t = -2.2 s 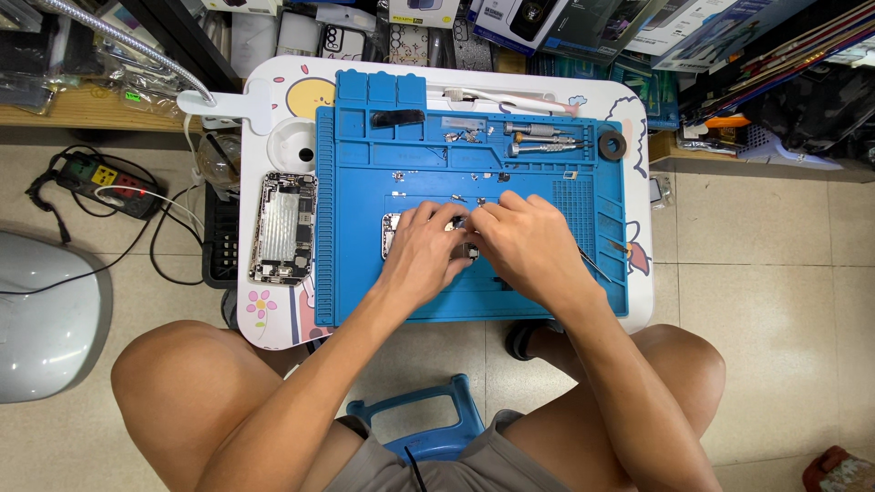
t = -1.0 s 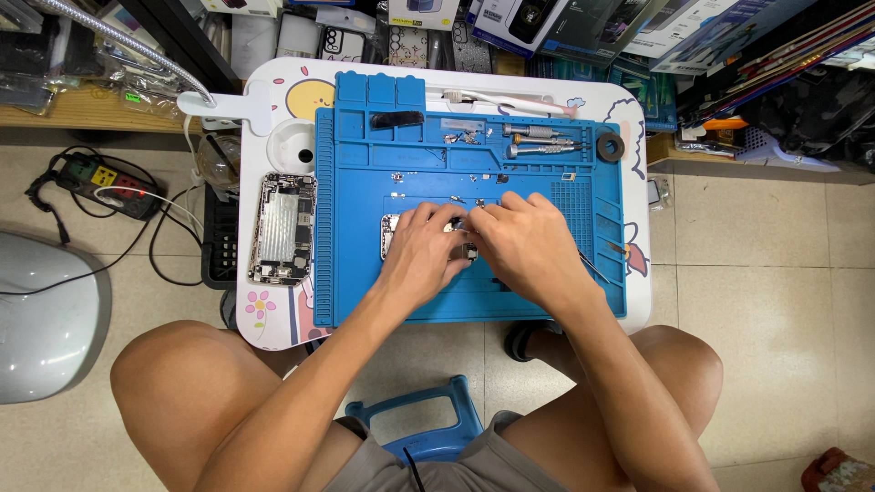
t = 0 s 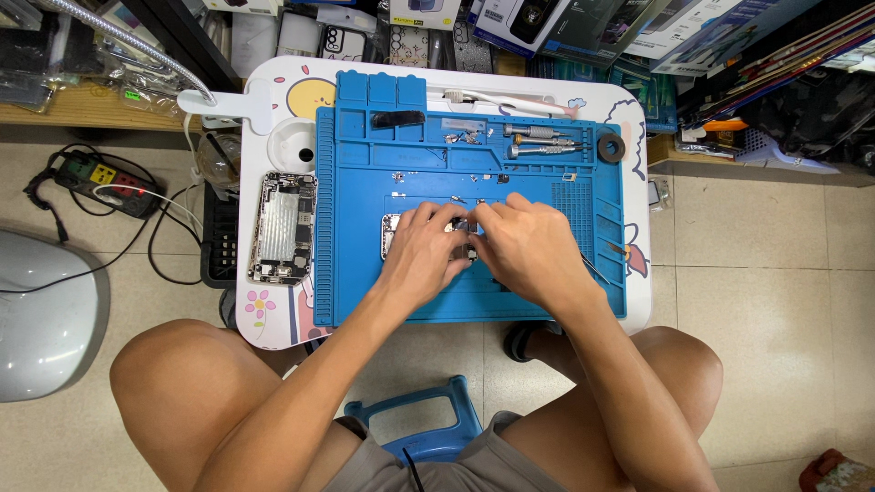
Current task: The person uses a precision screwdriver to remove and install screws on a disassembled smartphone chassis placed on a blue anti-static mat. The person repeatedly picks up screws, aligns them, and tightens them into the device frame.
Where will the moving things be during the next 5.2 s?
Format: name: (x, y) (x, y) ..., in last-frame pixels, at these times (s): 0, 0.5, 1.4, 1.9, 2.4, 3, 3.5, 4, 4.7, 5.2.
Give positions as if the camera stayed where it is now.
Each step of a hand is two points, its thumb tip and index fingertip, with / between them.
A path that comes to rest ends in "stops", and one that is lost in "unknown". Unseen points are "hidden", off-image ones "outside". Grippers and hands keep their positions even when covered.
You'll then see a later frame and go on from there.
right hand: (477, 234)/(482, 228) (484, 233)/(487, 232) (484, 231)/(488, 231) (485, 231)/(489, 228) (486, 236)/(489, 234) (491, 236)/(496, 227) (494, 234)/(500, 228) (490, 231)/(497, 229) (487, 236)/(489, 230) (487, 236)/(486, 240)

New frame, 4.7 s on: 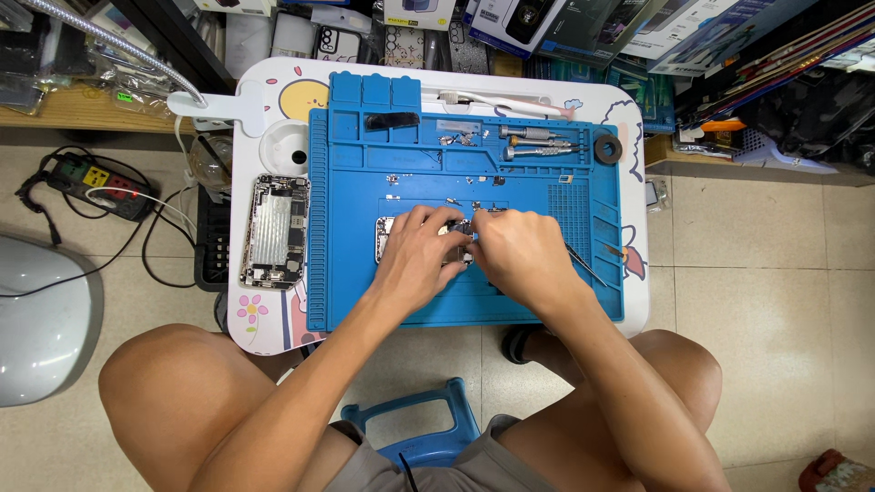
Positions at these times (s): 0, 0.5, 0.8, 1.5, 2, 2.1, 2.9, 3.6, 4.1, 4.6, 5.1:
precision screwdriver: (472, 231) (468, 230) (466, 229) (487, 240) (540, 233) (540, 233) (544, 231) (550, 225) (560, 218) (553, 218) (560, 214)
left hand: (458, 269)/(461, 246) (458, 269)/(461, 246) (456, 267)/(461, 247) (458, 267)/(462, 241) (458, 267)/(463, 241) (457, 267)/(463, 241) (458, 267)/(459, 241) (442, 251)/(443, 238) (393, 264)/(393, 267) (403, 276)/(401, 278) (408, 275)/(399, 274)
right hand: (483, 239)/(485, 233) (483, 239)/(482, 242) (483, 237)/(480, 238) (486, 241)/(486, 238) (523, 230)/(521, 226) (526, 228)/(524, 224) (535, 227)/(531, 223) (541, 220)/(539, 209) (538, 217)/(542, 211) (537, 210)/(538, 209) (550, 202)/(542, 208)

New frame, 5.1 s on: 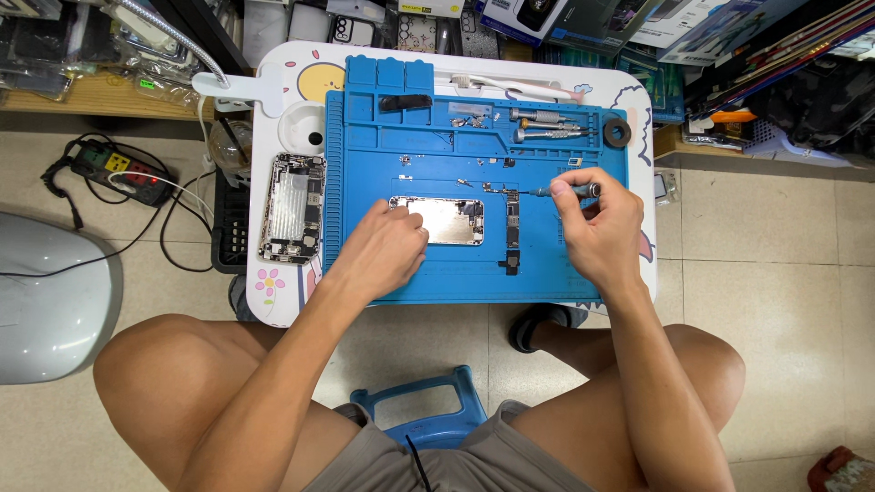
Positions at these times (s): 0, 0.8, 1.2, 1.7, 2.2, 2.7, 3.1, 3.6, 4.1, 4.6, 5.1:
precision screwdriver: (570, 190) (574, 205) (531, 219) (521, 214) (503, 214) (488, 216) (481, 218) (473, 213) stops
tiny dark metal phone part: hidden (469, 246) (483, 218) (487, 216) (486, 216) hidden hidden hidden hidden hidden hidden
left hand: (420, 254)/(412, 254) (471, 246)/(467, 249) (485, 228)/(483, 217) (487, 229)/(483, 216) (482, 225)/(482, 218) (452, 237)/(453, 234) (455, 247)/(458, 239) stops
right hand: (561, 177)/(553, 185) (549, 184)/(535, 195) (497, 213)/(490, 212) (497, 217)/(488, 214) (501, 218)/(494, 216) (496, 224)/(494, 227) (490, 226)/(489, 233) (480, 219)/(483, 225) stops

